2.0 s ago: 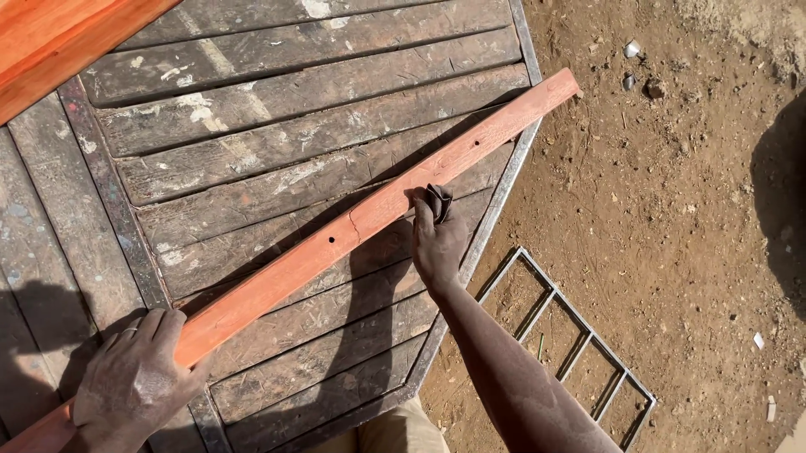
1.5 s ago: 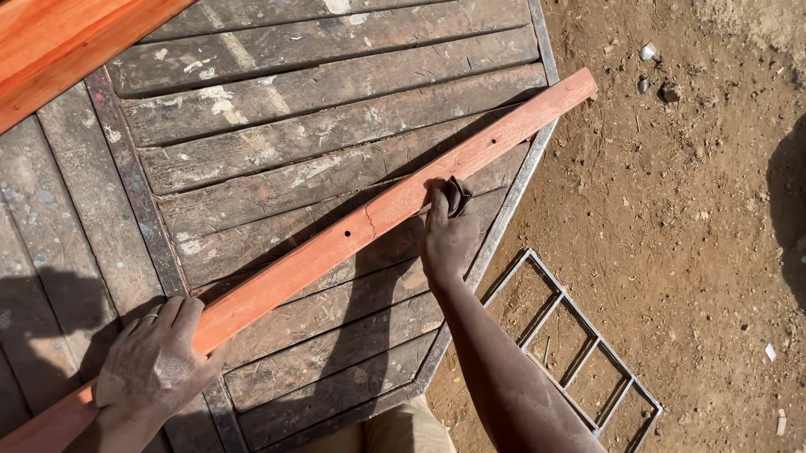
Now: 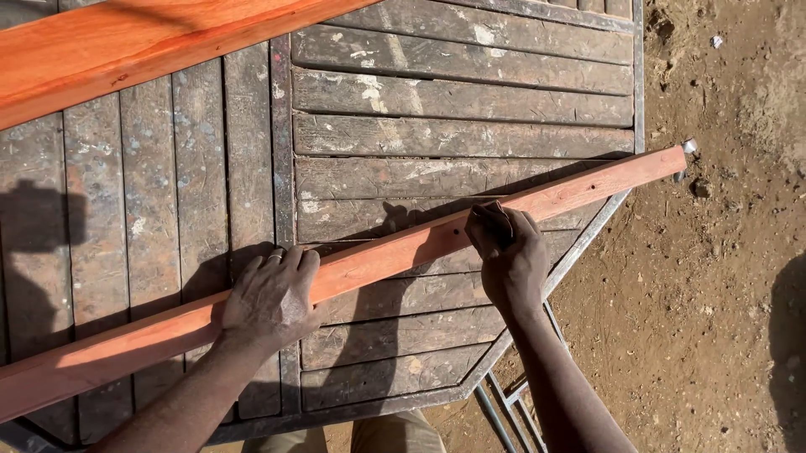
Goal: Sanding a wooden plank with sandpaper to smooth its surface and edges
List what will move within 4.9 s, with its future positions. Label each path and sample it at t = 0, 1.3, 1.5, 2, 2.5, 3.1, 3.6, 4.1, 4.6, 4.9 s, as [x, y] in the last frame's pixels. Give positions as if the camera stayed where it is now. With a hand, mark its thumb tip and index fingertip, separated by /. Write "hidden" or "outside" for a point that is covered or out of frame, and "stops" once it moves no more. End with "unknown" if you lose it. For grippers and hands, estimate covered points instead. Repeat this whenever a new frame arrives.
pale reddish wooden plank: [252, 306] [243, 308] [244, 312] [245, 308] [246, 311] [245, 309] [243, 317] [257, 311] [242, 318] [214, 329]
folded brown sandpaper: [492, 223] [418, 241] [451, 225] [447, 227] [407, 255] [377, 261] [385, 265] [362, 276] [254, 308] [279, 298]
left hand: [319, 307]/[311, 269] [316, 304]/[312, 266] [316, 305]/[312, 267] [320, 307]/[311, 270] [318, 307]/[312, 270] [319, 306]/[312, 271] [292, 332]/[268, 284] [150, 382]/[102, 321] [146, 373]/[103, 332] [132, 375]/[78, 363]
right hand: [470, 224]/[483, 211] [432, 242]/[437, 234] [448, 230]/[454, 222] [439, 225]/[434, 216] [406, 245]/[402, 234] [380, 252]/[377, 241] [379, 259]/[375, 247] [342, 273]/[346, 269] [254, 304]/[254, 302] [256, 297]/[261, 289]

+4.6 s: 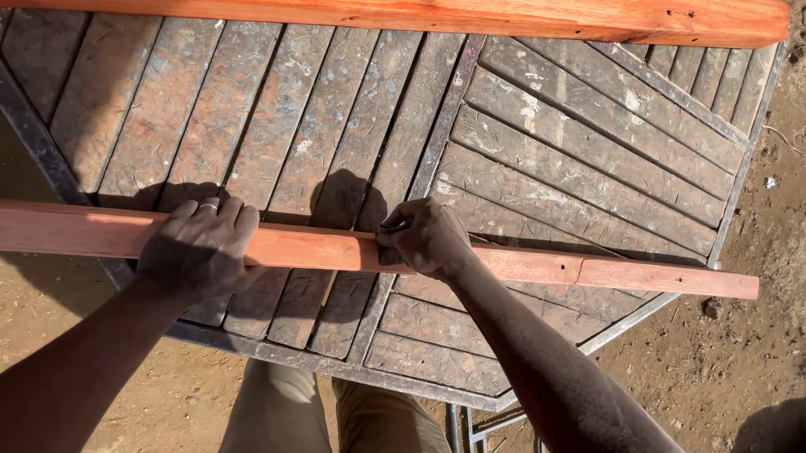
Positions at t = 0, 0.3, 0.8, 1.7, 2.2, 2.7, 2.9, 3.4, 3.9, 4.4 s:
pale reddish wooden plank: [356, 252] [353, 252] [347, 253] [321, 258] [304, 254] [301, 248] [298, 251] [317, 285] [333, 285] [333, 285]
folded brown sandpaper: [390, 245] [413, 245] [299, 241] [159, 231] [93, 235] [343, 403] outside [389, 445] outside outside
left hand: [264, 267]/[245, 217] [261, 263]/[231, 234] [247, 262]/[229, 233] [75, 261]/[32, 217] [54, 267]/[11, 215] [84, 277]/[52, 211] [100, 286]/[70, 237] [205, 354]/[212, 311] outside outside/[173, 419]
right hand: [393, 242]/[391, 241] [394, 237]/[396, 232] [300, 233]/[306, 229] [147, 228]/[159, 221] [83, 227]/[101, 215] [340, 384]/[354, 373] outside/[365, 426] [376, 437]/[427, 390] outside outside

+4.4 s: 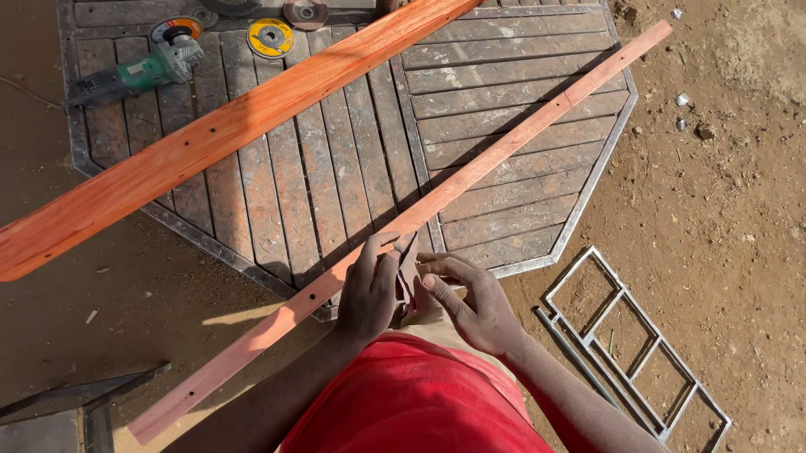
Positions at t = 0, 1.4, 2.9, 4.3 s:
folded brown sandpaper: [408, 274] [462, 386] [358, 355] [330, 303]
left hand: [395, 252]/[398, 235] [453, 353]/[449, 354] [298, 312]/[289, 310] [298, 294]/[269, 319]
right hand: [420, 279]/[416, 272] [469, 368]/[481, 366] [362, 332]/[357, 339] [344, 274]/[347, 296]

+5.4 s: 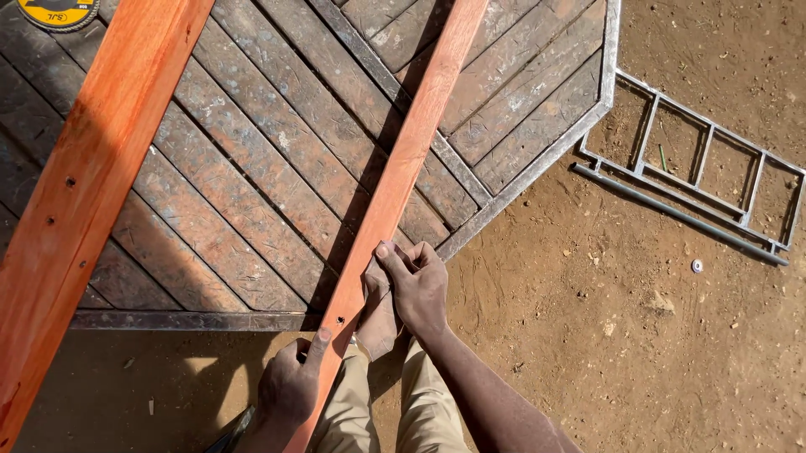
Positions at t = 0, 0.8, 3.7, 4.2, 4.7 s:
folded brown sandpaper: [379, 308] [379, 289] [426, 185] [430, 180] [389, 312]
left hand: [323, 331]/[318, 375] [324, 330]/[325, 359] unknown
right hand: [383, 244]/[409, 260] [385, 224]/[412, 245] [420, 119]/[437, 143] [443, 117]/[452, 141] [389, 245]/[412, 264]

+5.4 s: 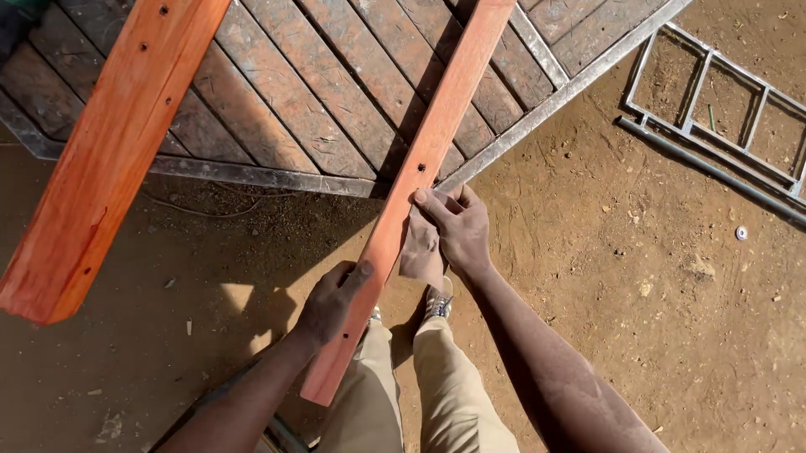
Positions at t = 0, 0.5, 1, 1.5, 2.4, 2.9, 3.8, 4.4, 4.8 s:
pale reddish wooden plank: [485, 31] [469, 61] [461, 93] [452, 99] [431, 67] [444, 68] [447, 66] [432, 30] [480, 75]
folded brown sandpaper: [423, 242] [394, 313] [383, 325] [382, 269] [369, 401] [402, 257] [403, 255] [461, 418] outside
left hand: [372, 265]/[367, 286] [338, 321]/[346, 326] [329, 321]/[344, 340] [318, 333]/[340, 349] [330, 364]/[333, 335] [334, 316]/[334, 347] [335, 313]/[337, 347] [330, 312]/[342, 331] outside/[419, 426]
right hand: [411, 197]/[436, 214] [372, 270]/[403, 280] [371, 281]/[401, 298] [373, 230]/[408, 249] [372, 368]/[370, 376] [398, 221]/[412, 227] [407, 211]/[413, 235] [459, 378]/[471, 400] outside/[558, 452]

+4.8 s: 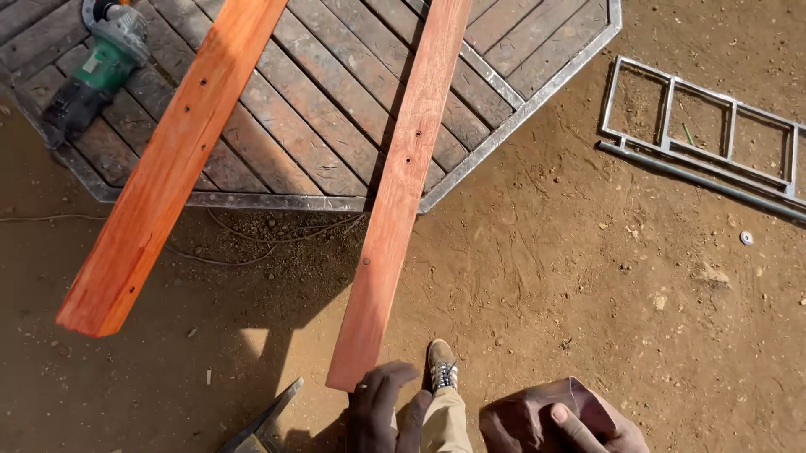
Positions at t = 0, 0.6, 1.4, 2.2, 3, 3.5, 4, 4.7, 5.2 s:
pale reddish wooden plank: [437, 63] [437, 63] [437, 63] [411, 129] [417, 123] [423, 99] [429, 94] [431, 57] [454, 28]
folded brown sandpaper: [542, 419] [463, 387] [533, 375] [414, 269] [411, 256] [414, 278] [427, 214] [424, 197] hidden
left hand: [422, 393]/[417, 373] [460, 402]/[459, 400] [515, 355]/[515, 361] [369, 249]/[368, 285] [371, 252]/[369, 287] [372, 247]/[371, 283] [374, 248]/[374, 284] [371, 253]/[371, 283] [367, 253]/[359, 281]
right hand: [555, 410]/[553, 403] [612, 373]/[571, 382] [528, 342]/[530, 348] [420, 249]/[424, 246] [415, 225]/[422, 235] [403, 246]/[415, 262] [419, 184]/[431, 197] [416, 166]/[443, 183] [500, 311]/[534, 341]

